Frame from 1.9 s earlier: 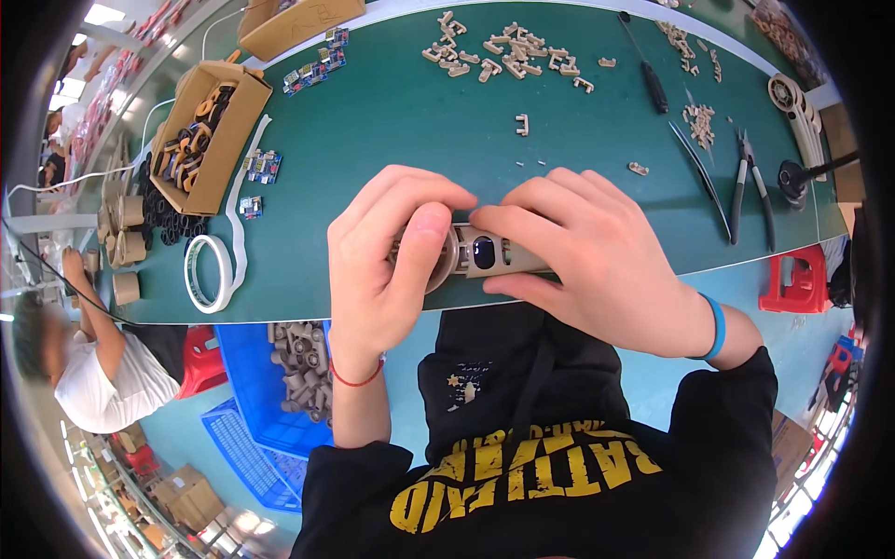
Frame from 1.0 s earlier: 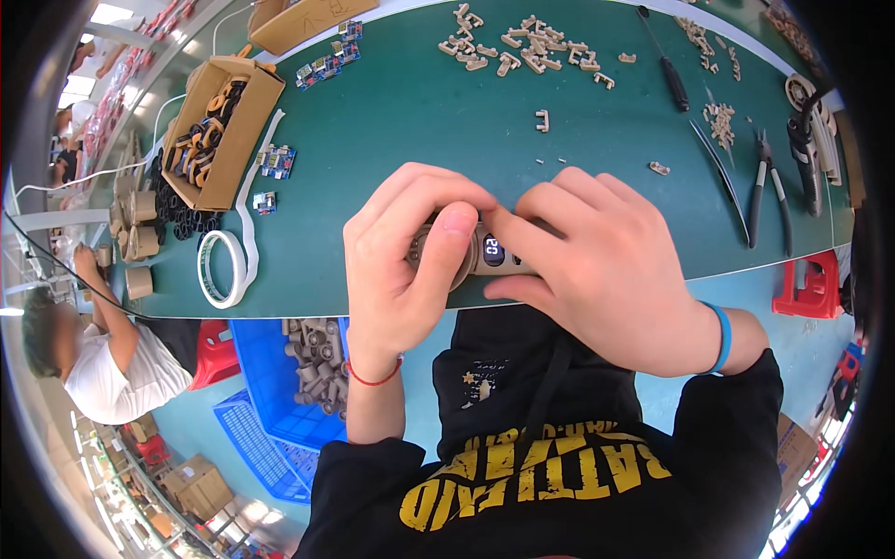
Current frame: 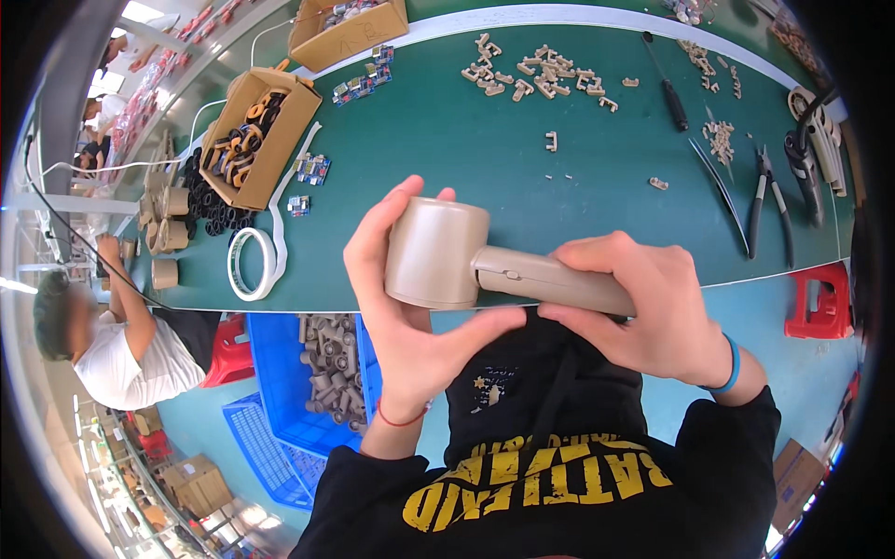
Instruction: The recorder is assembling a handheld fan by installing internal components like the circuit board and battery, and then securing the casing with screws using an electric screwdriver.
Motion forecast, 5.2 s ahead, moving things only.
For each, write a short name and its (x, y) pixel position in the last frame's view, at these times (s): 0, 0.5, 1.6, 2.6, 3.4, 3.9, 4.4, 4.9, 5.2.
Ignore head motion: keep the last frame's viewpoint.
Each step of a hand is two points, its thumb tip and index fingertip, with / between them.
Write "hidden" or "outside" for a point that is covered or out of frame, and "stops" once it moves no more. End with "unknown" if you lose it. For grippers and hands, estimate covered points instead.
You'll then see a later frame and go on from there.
beige handheld fan with lit display: (489, 266) (514, 279) (533, 281) (478, 245) (506, 228) (528, 241) (544, 239) (545, 250) (546, 254)
small beige plastic button: hidden hidden hidden hidden (598, 262) (565, 291) (550, 288) (548, 300) (549, 304)
left hand: (531, 327)/(397, 188) (541, 320)/(435, 195) (577, 341)/(426, 165) (527, 310)/(527, 242) (508, 268)/(537, 251) (527, 290)/(546, 260) (542, 310)/(549, 252) (538, 323)/(541, 244) (543, 318)/(544, 248)
right hand: (557, 312)/(565, 257) (553, 334)/(568, 284) (580, 325)/(542, 341) (592, 290)/(572, 309) (599, 266)/(592, 233) (576, 310)/(582, 265) (545, 313)/(558, 280) (551, 320)/(561, 295) (558, 321)/(564, 296)

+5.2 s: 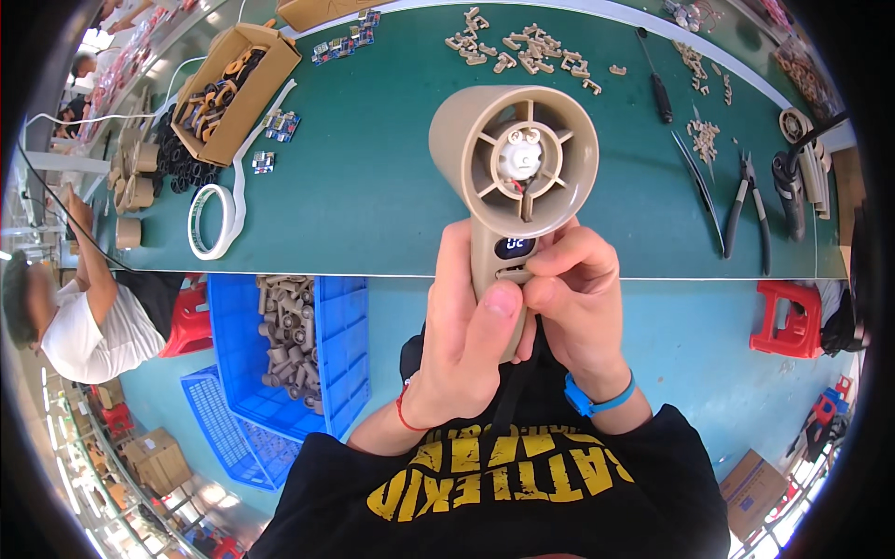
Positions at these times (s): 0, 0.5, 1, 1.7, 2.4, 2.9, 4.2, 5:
beige handheld fan with lit display: (513, 221) (507, 226) (501, 221) (542, 226) (492, 220) (482, 224) (479, 206) (483, 207)
left hand: (506, 285)/(512, 217) (502, 295)/(500, 218) (496, 281)/(500, 224) (532, 282)/(528, 234) (482, 280)/(494, 226) (474, 271)/(489, 209) (471, 237)/(497, 218) (472, 235)/(498, 223)
right hand: (522, 295)/(530, 267) (523, 293)/(535, 254) (512, 290)/(517, 269) (549, 281)/(562, 239) (501, 283)/(497, 211) (504, 287)/(496, 213) (512, 265)/(496, 202) (512, 269)/(500, 202)

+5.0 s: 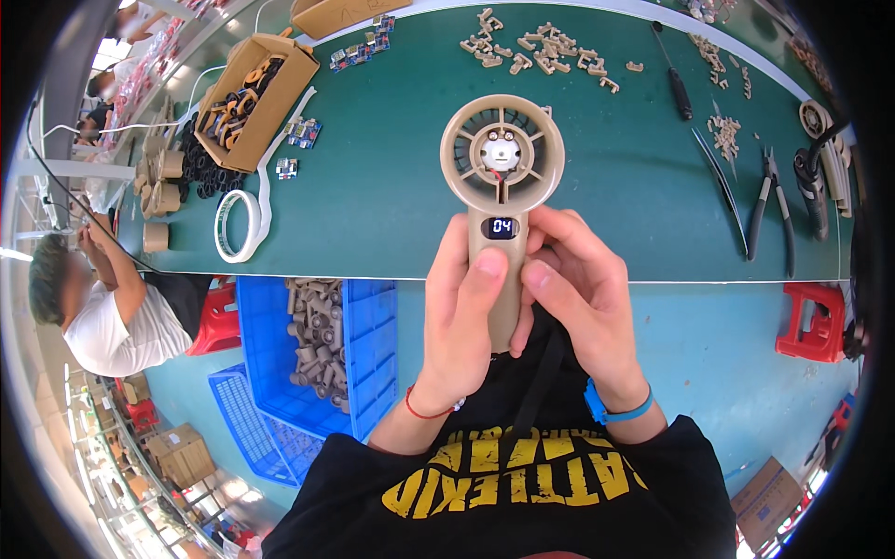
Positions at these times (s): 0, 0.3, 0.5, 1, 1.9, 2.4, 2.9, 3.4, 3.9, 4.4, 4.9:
beige handheld fan with lit display: (501, 212) (515, 218) (523, 234) (520, 237) (514, 236) (513, 236) (525, 254) (590, 296) (570, 314) (527, 380) (552, 427)
black electric screwdriver: (811, 189) (811, 189) (811, 189) (811, 189) (811, 189) (811, 189) (811, 189) (811, 189) (811, 189) (811, 189) (831, 177)
left hand: (488, 242)/(516, 228) (513, 270)/(521, 235) (543, 312)/(517, 237) (547, 314)/(509, 239) (533, 302)/(506, 239) (526, 294)/(512, 244) (506, 313)/(519, 253) (559, 335)/(577, 292) (446, 276)/(476, 245) (479, 342)/(512, 369) (599, 399)/(585, 426)
right hand: (530, 275)/(518, 207) (532, 277)/(520, 210) (517, 288)/(517, 213) (515, 294)/(515, 211) (524, 276)/(516, 224) (521, 275)/(516, 227) (594, 261)/(576, 199) (696, 207)/(603, 196) (641, 366)/(632, 292) (804, 203)/(828, 164) (829, 169)/(807, 95)

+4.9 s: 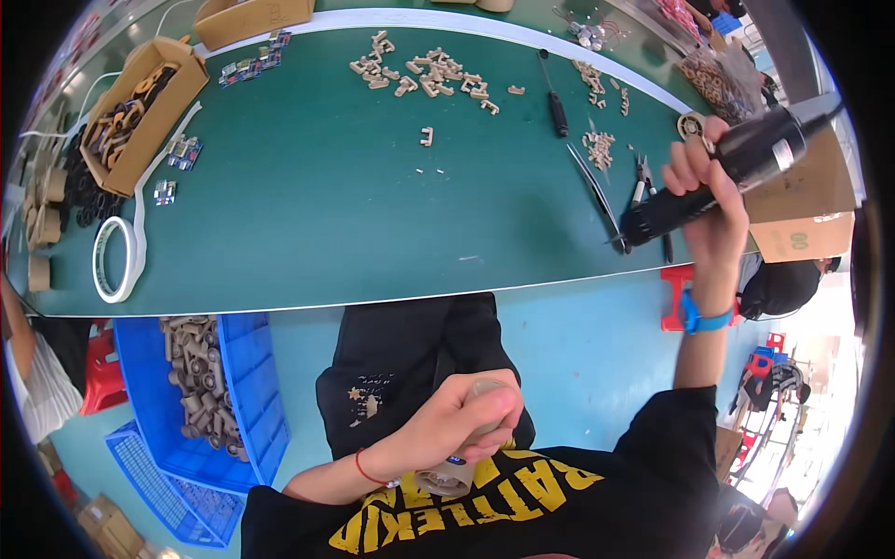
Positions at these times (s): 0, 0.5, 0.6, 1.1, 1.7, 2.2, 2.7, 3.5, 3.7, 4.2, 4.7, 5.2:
beige handheld fan with lit display: (468, 433) (423, 409) (421, 400) (422, 340) (458, 364) (460, 366) (473, 378) (455, 383) (457, 386) (462, 392) (463, 387) (443, 363)
black electric screwdriver: (716, 175) (594, 101) (603, 104) (669, 284) (692, 315) (700, 327) (701, 344) (688, 363) (678, 366) (684, 377) (666, 364) (592, 157)
tiny silver screw: (441, 172) (441, 172) (448, 172) (494, 299) (516, 320) (521, 321) (514, 331) (506, 388) (504, 389) (519, 396) (516, 390) (453, 355)
left hand: (508, 398)/(500, 426) (456, 388)/(457, 408) (454, 381)/(451, 392) (481, 317)/(483, 294) (507, 337)/(516, 318) (502, 342)/(515, 318) (518, 353)/(524, 323) (526, 386)/(503, 378) (529, 390)/(502, 381) (540, 401)/(512, 390) (534, 392)/(506, 380) (494, 358)/(469, 364)
right hand: (715, 168)/(696, 111) (571, 61)/(585, 26) (588, 63)/(602, 27) (804, 300)/(809, 216) (811, 338)/(820, 256) (812, 348)/(820, 275) (813, 385)/(829, 318) (804, 340)/(804, 298) (795, 336)/(797, 291) (793, 322)/(798, 279) (774, 294)/(782, 249) (606, 115)/(620, 52)

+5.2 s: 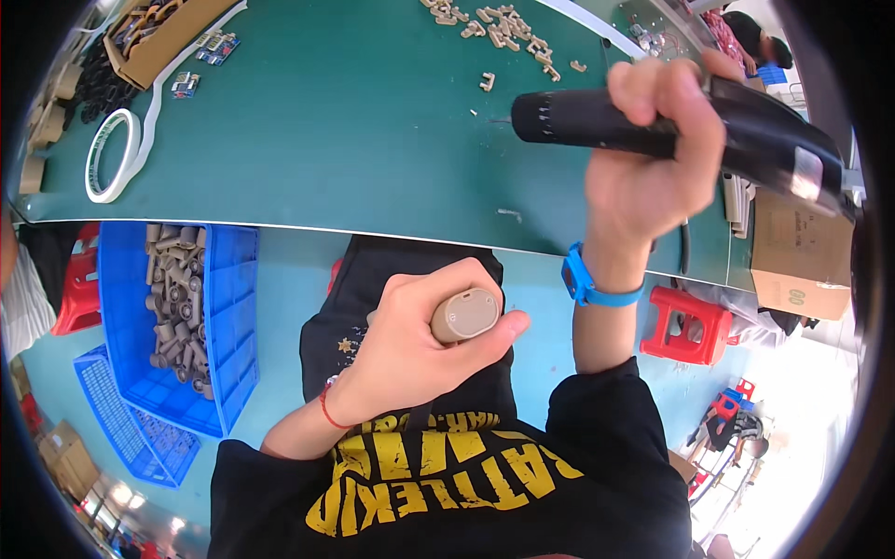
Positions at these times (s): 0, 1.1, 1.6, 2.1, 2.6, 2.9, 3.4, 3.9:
beige handheld fan with lit display: (459, 319) (445, 302) (473, 315) (472, 323) (467, 336) (472, 293) (487, 363) (533, 367)
black electric screwdriver: (678, 130) (709, 273) (702, 308) (700, 325) (683, 331) (760, 283) (732, 315) (705, 143)
tiny silver screw: (454, 317) (423, 309) (463, 327) hidden hidden hidden hidden hidden
tiny silver screw: (474, 112) (518, 279) (538, 294) (532, 314) (528, 332) hidden hidden hidden
left hand: (515, 323)/(488, 324) (505, 293)/(516, 272) (518, 305)/(532, 275) (526, 331)/(514, 314) (520, 348)/(503, 331) (521, 312)/(510, 279) (550, 305)/(520, 324) (559, 292)/(526, 321)
right hand: (691, 99)/(711, 52) (811, 314)/(824, 262) (792, 379)/(820, 317) (811, 382)/(818, 325) (780, 403)/(802, 335) (725, 334)/(728, 286) (740, 354)/(751, 314) (698, 147)/(717, 156)

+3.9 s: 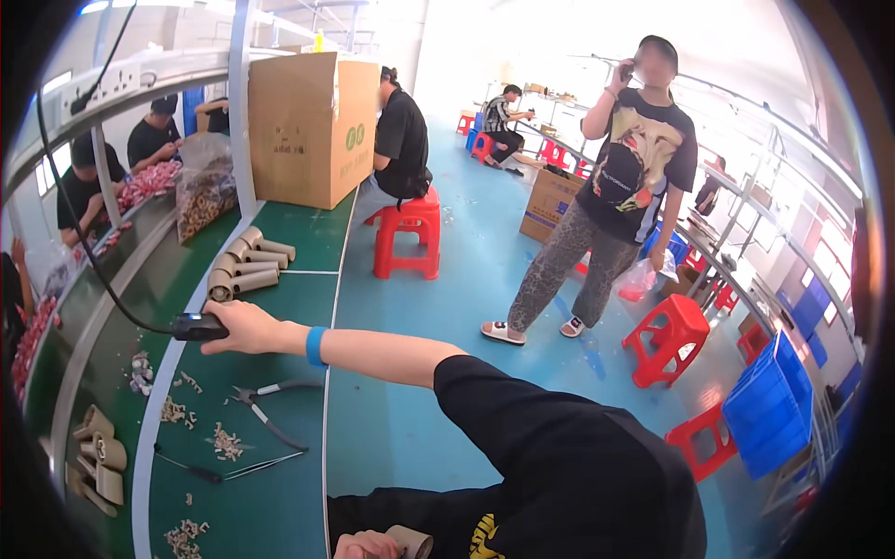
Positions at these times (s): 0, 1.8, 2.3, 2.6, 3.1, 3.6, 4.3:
black electric screwdriver: (206, 328) hidden (236, 393) stops

